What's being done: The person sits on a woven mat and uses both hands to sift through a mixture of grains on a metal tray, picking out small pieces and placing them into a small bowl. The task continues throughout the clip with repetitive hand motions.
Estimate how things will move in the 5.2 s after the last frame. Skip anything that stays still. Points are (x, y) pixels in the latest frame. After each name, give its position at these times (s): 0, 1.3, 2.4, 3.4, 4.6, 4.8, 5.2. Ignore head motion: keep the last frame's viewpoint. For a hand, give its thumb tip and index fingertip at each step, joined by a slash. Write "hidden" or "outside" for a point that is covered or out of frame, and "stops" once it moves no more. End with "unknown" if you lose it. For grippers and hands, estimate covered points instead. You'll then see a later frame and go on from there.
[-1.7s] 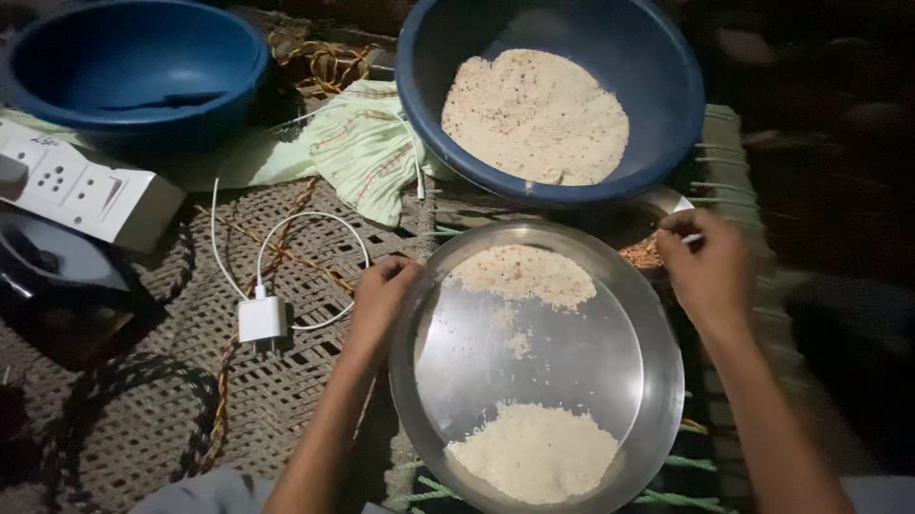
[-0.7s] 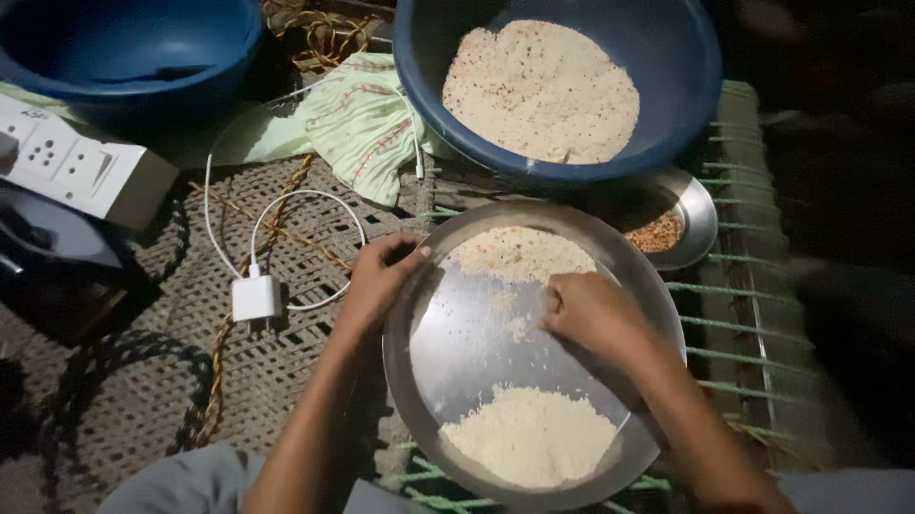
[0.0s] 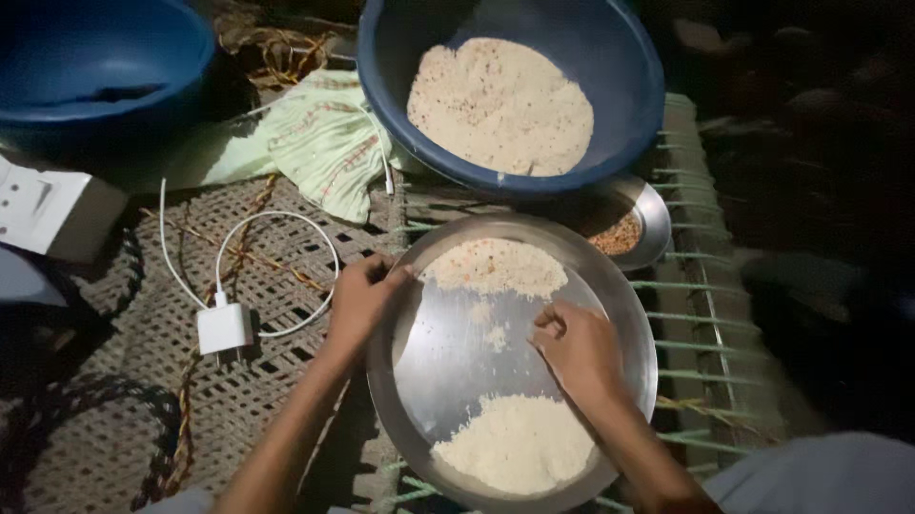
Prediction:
right hand: (531, 331)/(541, 320) (529, 317)/(527, 308) (523, 297)/(527, 292) (513, 338)/(518, 337) (546, 295)/(543, 293) (521, 315)/(524, 313) (515, 325)/(521, 325)

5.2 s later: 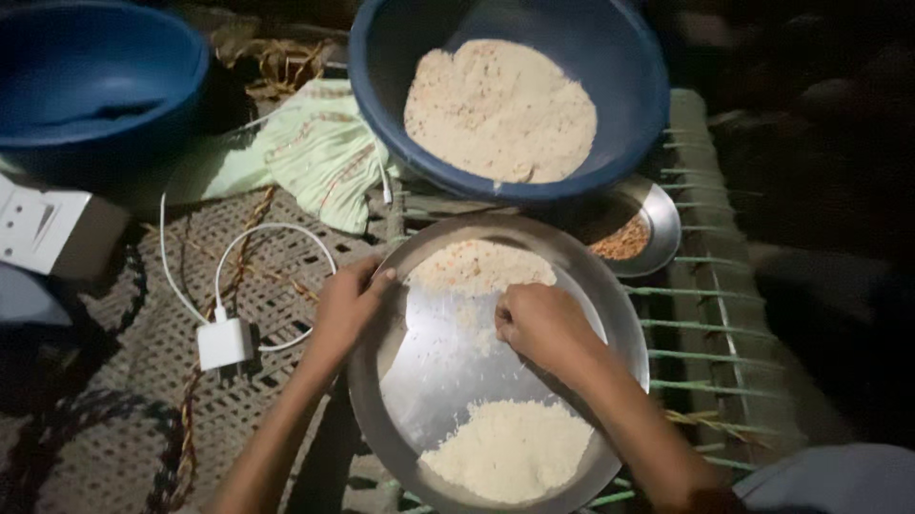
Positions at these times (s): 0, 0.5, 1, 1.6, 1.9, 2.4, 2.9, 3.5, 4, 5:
right hand: (506, 335)/(512, 335) (545, 331)/(557, 332) (579, 278)/(580, 269) (499, 342)/(507, 336) (498, 338)/(509, 340) (617, 252)/(623, 255) (517, 336)/(524, 327) (601, 241)/(610, 234) (489, 332)/(489, 321) (483, 351)/(481, 342)

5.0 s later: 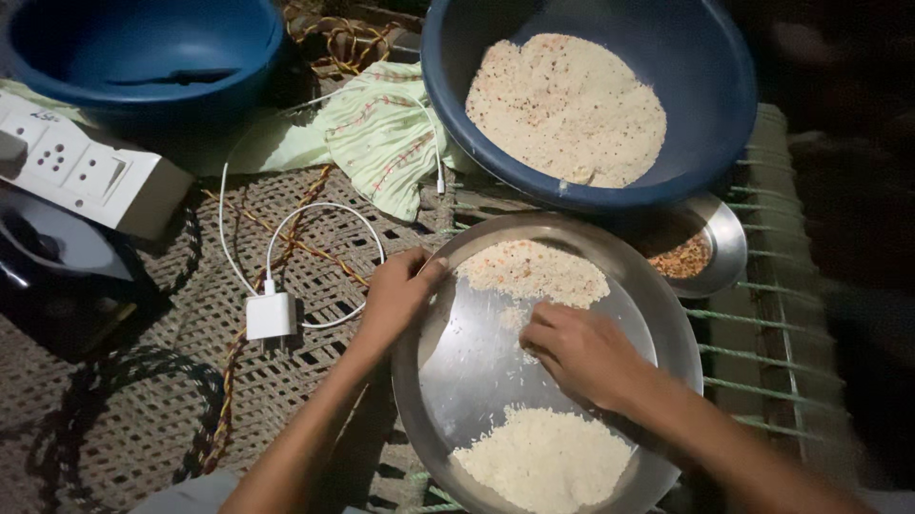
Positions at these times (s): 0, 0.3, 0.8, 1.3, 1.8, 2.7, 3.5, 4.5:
right hand: (532, 354)/(530, 344) (536, 344)/(538, 335) (535, 349)/(544, 343) (637, 255)/(651, 253) (539, 334)/(536, 325) (534, 342)/(535, 335) (519, 336)/(525, 331) (562, 280)/(571, 284)

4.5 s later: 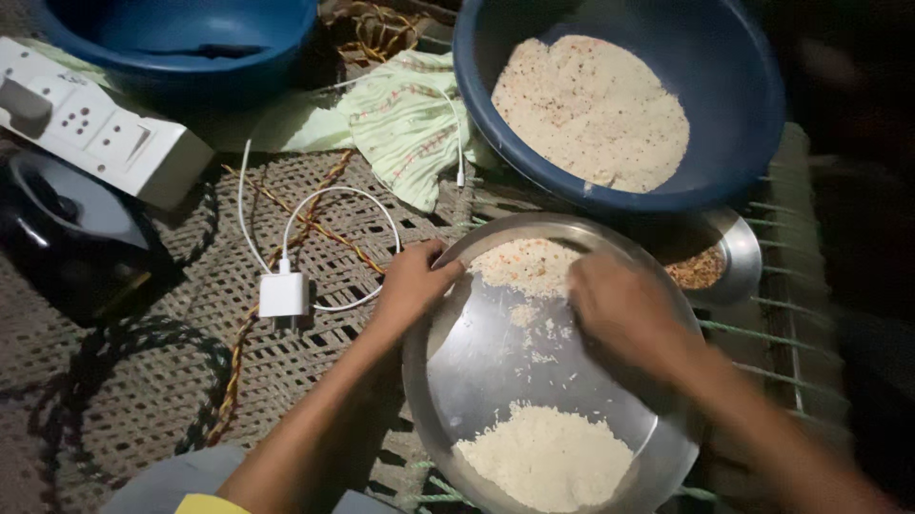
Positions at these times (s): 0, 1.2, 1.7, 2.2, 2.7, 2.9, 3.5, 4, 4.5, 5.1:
right hand: (575, 279)/(583, 284) (508, 347)/(513, 340) (558, 333)/(573, 327) (672, 252)/(683, 238) (578, 335)/(542, 314) (569, 341)/(538, 329) (565, 341)/(539, 326) (548, 367)/(564, 361) (550, 362)/(564, 370) (559, 369)/(575, 367)

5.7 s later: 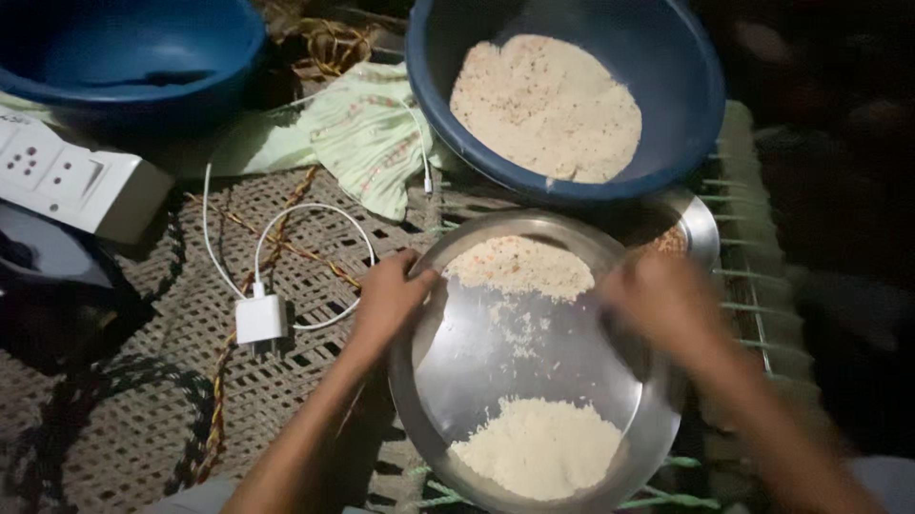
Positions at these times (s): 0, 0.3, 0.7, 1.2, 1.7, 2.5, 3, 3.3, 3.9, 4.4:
round steel tray: (538, 361) (517, 362) (520, 361) (519, 360) (527, 362) stops
right hand: (606, 290)/(623, 303) (636, 263)/(635, 254) (488, 337)/(491, 327) (508, 323)/(520, 319) (645, 232)/(669, 225) (513, 325)/(497, 318) (515, 318)/(514, 315) (499, 331)/(500, 325) (509, 317)/(513, 320) (630, 240)/(636, 239)

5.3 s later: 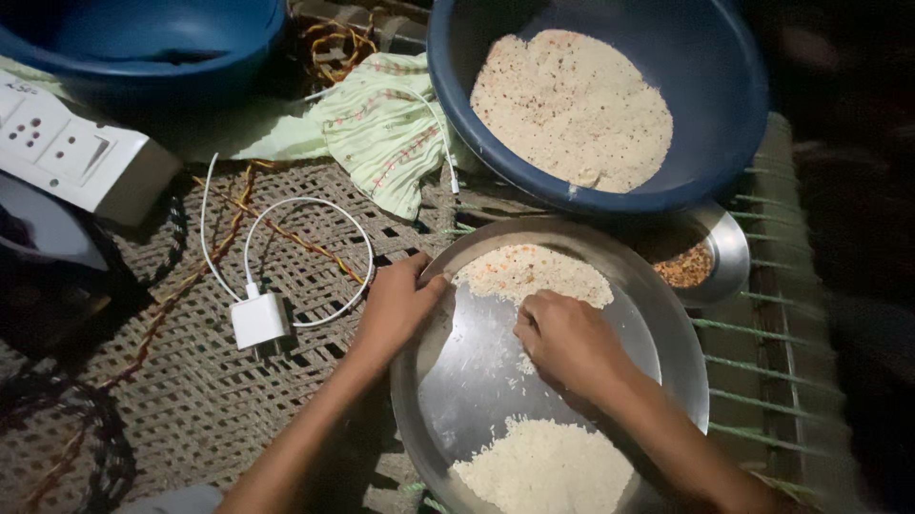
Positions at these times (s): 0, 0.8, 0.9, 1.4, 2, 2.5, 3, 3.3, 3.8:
right hand: (519, 328)/(528, 325) (516, 330)/(519, 324) (516, 331)/(519, 324) (511, 332)/(515, 326) (626, 262)/(639, 240) (661, 265)/(673, 258) (536, 313)/(529, 302) (546, 315)/(527, 304) (649, 239)/(651, 239)

